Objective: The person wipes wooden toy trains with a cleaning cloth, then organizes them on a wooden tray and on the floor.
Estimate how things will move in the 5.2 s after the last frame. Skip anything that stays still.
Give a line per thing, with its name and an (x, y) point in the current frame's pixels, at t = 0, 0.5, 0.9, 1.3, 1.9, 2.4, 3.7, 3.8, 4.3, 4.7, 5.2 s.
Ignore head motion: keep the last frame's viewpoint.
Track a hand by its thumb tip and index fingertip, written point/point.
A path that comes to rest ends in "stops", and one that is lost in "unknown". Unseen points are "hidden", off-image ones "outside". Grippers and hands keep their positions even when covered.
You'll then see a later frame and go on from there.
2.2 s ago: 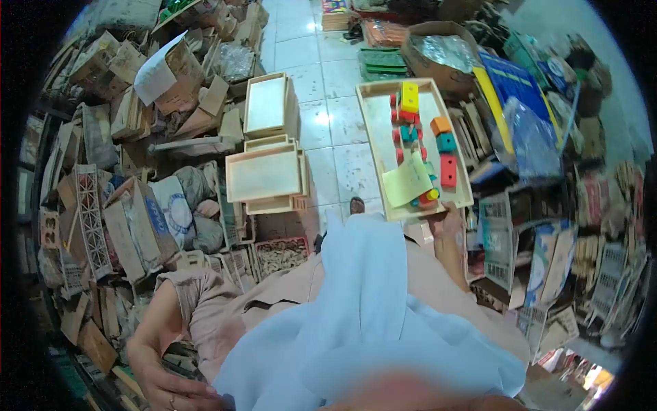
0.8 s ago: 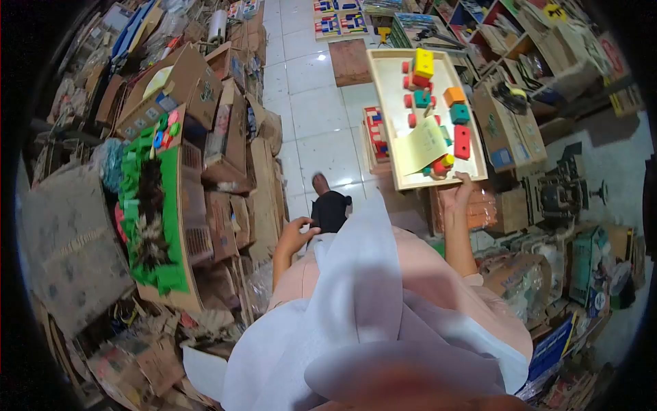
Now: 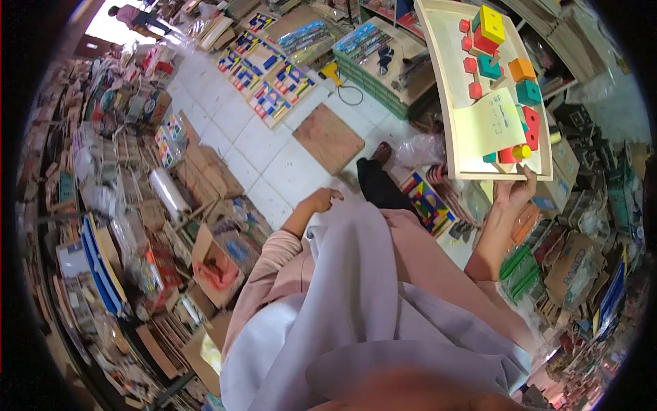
wooden tray: (488, 90) (486, 11) (487, 21) (468, 27) (379, 8) (316, 22) (323, 31) (324, 29) (327, 29) (330, 30) (319, 25)
yellow paper note: (489, 124) (502, 45) (479, 50) (469, 73) (409, 19) (345, 20) (349, 26) (349, 23) (350, 15) outside outside
toy train engine with attached car: (493, 82) (493, 5) (496, 23) (478, 37) (382, 4) (321, 18) (323, 28) (325, 27) (345, 26) (344, 26) (330, 23)
toy train wagon with yellow top: (487, 30) outside outside outside outside (284, 15) (290, 22) (292, 20) (296, 19) (295, 20) (285, 22)
red two-hole block: (530, 127) (531, 78) (527, 45) (516, 56) outside (334, 1) (339, 9) (340, 8) (343, 6) (350, 10) (336, 7)
teal cube block: (529, 94) (520, 10) (530, 29) (514, 35) outside (317, 0) (324, 7) (326, 6) (329, 6) (331, 7) (316, 6)
orange cube block: (521, 70) outside (528, 16) (507, 18) outside (304, 2) (311, 8) (313, 7) (316, 6) (318, 8) (304, 8)
left hand: (330, 205)/(341, 198) (360, 110)/(365, 109) (351, 52)/(358, 55) outside (346, 6)/(355, 6) (296, 36)/(303, 32) (297, 46)/(301, 44) (299, 44)/(303, 43) (302, 42)/(306, 41) (298, 44)/(307, 42) (294, 42)/(300, 40)
right hand: (524, 168)/(524, 149) (526, 59)/(527, 63) (519, 62)/(512, 63) (516, 78)/(513, 76) (439, 8)/(434, 9) (347, 8)/outside (341, 13)/(344, 10) (344, 11)/(348, 8) (350, 10)/(352, 6) outside outside

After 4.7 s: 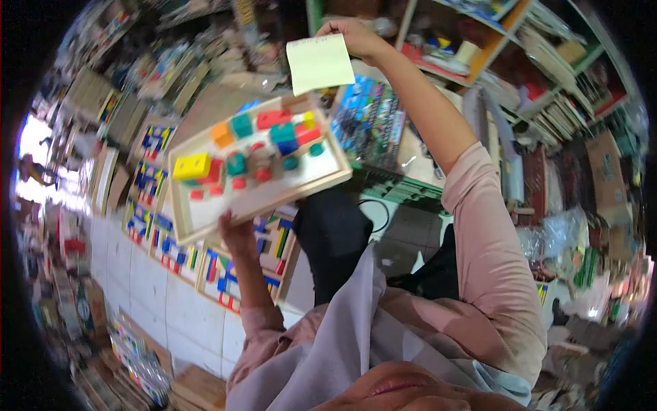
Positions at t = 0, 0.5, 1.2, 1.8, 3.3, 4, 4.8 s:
wooden tray: (257, 167) (236, 164) (242, 166) (232, 180) (188, 181) (193, 214) (202, 210)
yellow paper note: (319, 64) outside outside outside stops
toy train engine with attached car: (275, 150) (250, 153) (254, 155) (252, 157) (198, 116) (220, 124) (220, 121)
toy train wagon with yellow top: (197, 172) (181, 192) (185, 198) (189, 199) (172, 190) (178, 256) (191, 256)
red two-hole block: (273, 119) (247, 120) (248, 124) (240, 131) (181, 146) (178, 186) (190, 179)
teal cube block: (241, 125) (218, 131) (220, 135) (213, 143) (168, 156) (163, 204) (173, 198)
orange cube block: (223, 135) (202, 142) (204, 144) (198, 156) (157, 167) (156, 217) (164, 212)
left hand: (222, 214)/(232, 201) (213, 214)/(221, 204) (222, 217)/(223, 207) (219, 226)/(224, 216) (182, 211)/(184, 206) (187, 265)/(190, 253) (198, 265)/(201, 253)
right hand: (319, 43)/(318, 41) outside outside (298, 124)/(270, 91) (198, 128)/(190, 111) (216, 121)/(205, 125) (226, 109)/(212, 111)

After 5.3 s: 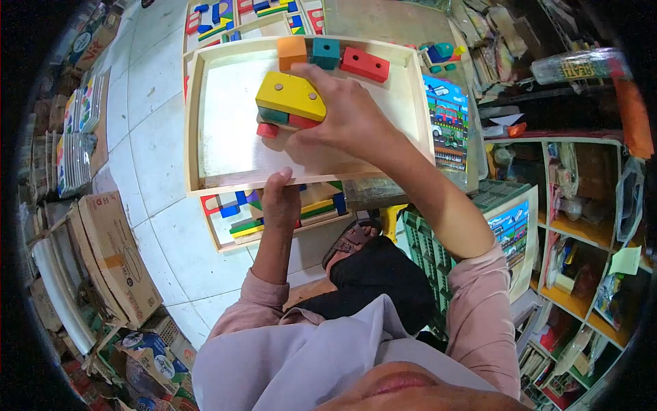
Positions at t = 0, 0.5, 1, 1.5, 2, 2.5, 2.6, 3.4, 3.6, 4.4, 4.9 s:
wooden tray: (308, 118) (266, 129) (257, 132) (324, 152) (335, 236) (129, 331) (121, 345) (130, 330) (105, 324) (510, 296) (499, 289)
toy train wagon with yellow top: (289, 102) (374, 1) (361, 37) (361, 31) stops
red two-hole block: (364, 65) (299, 73) (291, 74) (392, 76) (438, 172) (543, 403) (545, 379) (564, 361) (564, 360) outside (480, 360)
teal cube block: (325, 52) (260, 73) (246, 74) (359, 85) (410, 200) (513, 382) (512, 363) (535, 349) (534, 350) outside hidden
orange cube block: (292, 52) (232, 79) (216, 81) (321, 73) (381, 163) (543, 374) (542, 351) (568, 332) (568, 332) (469, 405) hidden
left hand: (279, 170)/(282, 146) (232, 184)/(244, 166) (216, 204)/(228, 181) (271, 223)/(283, 209) (276, 285)/(290, 258) (148, 349)/(148, 344) (144, 353)/(137, 348) (140, 347)/(127, 337) (133, 351)/(119, 348) outside (433, 389)/(452, 338)
right hand: (296, 136)/(299, 77) outside (361, 23)/(386, 1) (386, 93)/(386, 43) (377, 193)/(432, 122) (534, 386)/(567, 368) (533, 364)/(563, 344) (555, 349)/(578, 328) (557, 345)/(578, 329) (465, 408)/(475, 403) (477, 354)/(480, 360)

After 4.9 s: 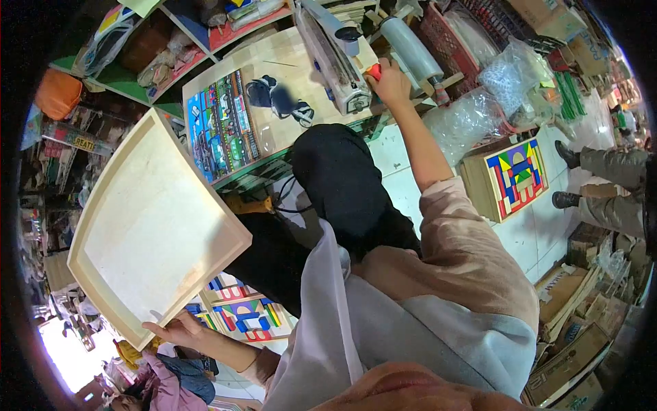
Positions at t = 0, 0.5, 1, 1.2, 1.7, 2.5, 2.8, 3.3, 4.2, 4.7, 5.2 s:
wooden tray: (154, 226) (166, 215) (164, 234) (154, 239) (161, 214) (152, 248) (142, 234) (197, 200) (203, 181) (192, 202) (149, 349)
dark blue cleaning cloth: (277, 99) (277, 99) (277, 99) (277, 99) (277, 99) (290, 78) (234, 59) (189, 138) (142, 225) (146, 238) (202, 334)
left hand: (144, 323)/(143, 303) (166, 250)/(172, 236) (171, 255)/(171, 232) (166, 265)/(164, 241) (177, 276)/(171, 255) (182, 265)/(177, 250) (164, 252)/(149, 235) (196, 229)/(193, 216) (182, 235)/(181, 213) (154, 259)/(160, 214) outside
right hand: (369, 78)/(383, 67) (365, 68)/(377, 64) (369, 57)/(380, 51) (361, 56)/(379, 31) (257, 115)/(245, 89) (274, 73)/(271, 62) (214, 62)/(202, 28) (184, 147)/(179, 132) (145, 224)/(130, 218) (157, 241)/(147, 242) (200, 329)/(196, 342)

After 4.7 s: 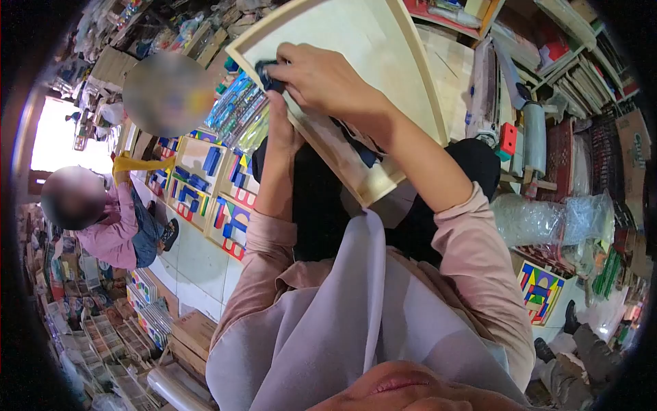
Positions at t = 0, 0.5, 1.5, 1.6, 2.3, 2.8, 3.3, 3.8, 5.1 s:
wooden tray: (344, 87) (161, 166) (261, 366) (258, 369) (259, 391) (251, 366) (210, 355) (210, 371) (216, 376)
dark blue cleaning cloth: (271, 75) (226, 198) (279, 328) (278, 331) (289, 352) (285, 324) (236, 322) (222, 277) (244, 327)
left hand: (270, 92)/(297, 72) (81, 249)/(81, 213) (294, 390)/(286, 367) (295, 386)/(296, 362) outside outside/(280, 397) (236, 357)/(234, 362) (227, 377)/(227, 376) (234, 380)/(234, 376)
right hand: (288, 83)/(278, 75) (236, 189)/(220, 197) (241, 340)/(243, 337) (238, 343)/(240, 338) (221, 341)/(228, 345) (237, 325)/(234, 322) (234, 334)/(228, 323) (222, 286)/(212, 277) (261, 335)/(233, 327)

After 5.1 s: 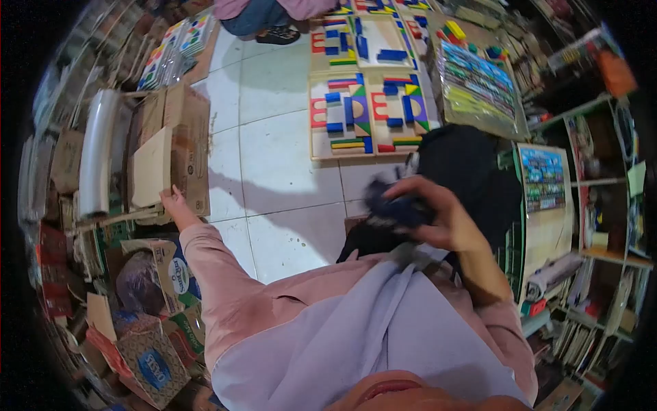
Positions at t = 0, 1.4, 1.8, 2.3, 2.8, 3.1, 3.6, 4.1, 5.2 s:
wooden tray: (152, 166) hidden hidden hidden hidden (345, 146) (345, 146) hidden hidden
red two-hole block: (538, 306) (538, 306) (538, 306) (534, 313) (551, 336) (570, 270) (555, 224) (528, 232) (536, 243)
dark blue cleaning cloth: (396, 206) (593, 138) (557, 367) (526, 366) (531, 344) (553, 318) (570, 265) (554, 223) (546, 251)
left hand: (162, 190)/(166, 187) (538, 122)/(545, 100) (568, 274)/(571, 278) (528, 310)/(544, 311) (547, 351)/(545, 347) (567, 287)/(572, 279) (560, 217)/(558, 219) (534, 223)/(526, 233) (535, 251)/(539, 245)
right hand: (405, 233)/(395, 192) (590, 146)/(604, 112) (559, 374)/(565, 364) (531, 372)/(530, 369) (522, 345)/(527, 353) (561, 310)/(554, 317) (573, 262)/(569, 256) (551, 228)/(558, 228) (551, 244)/(548, 239)

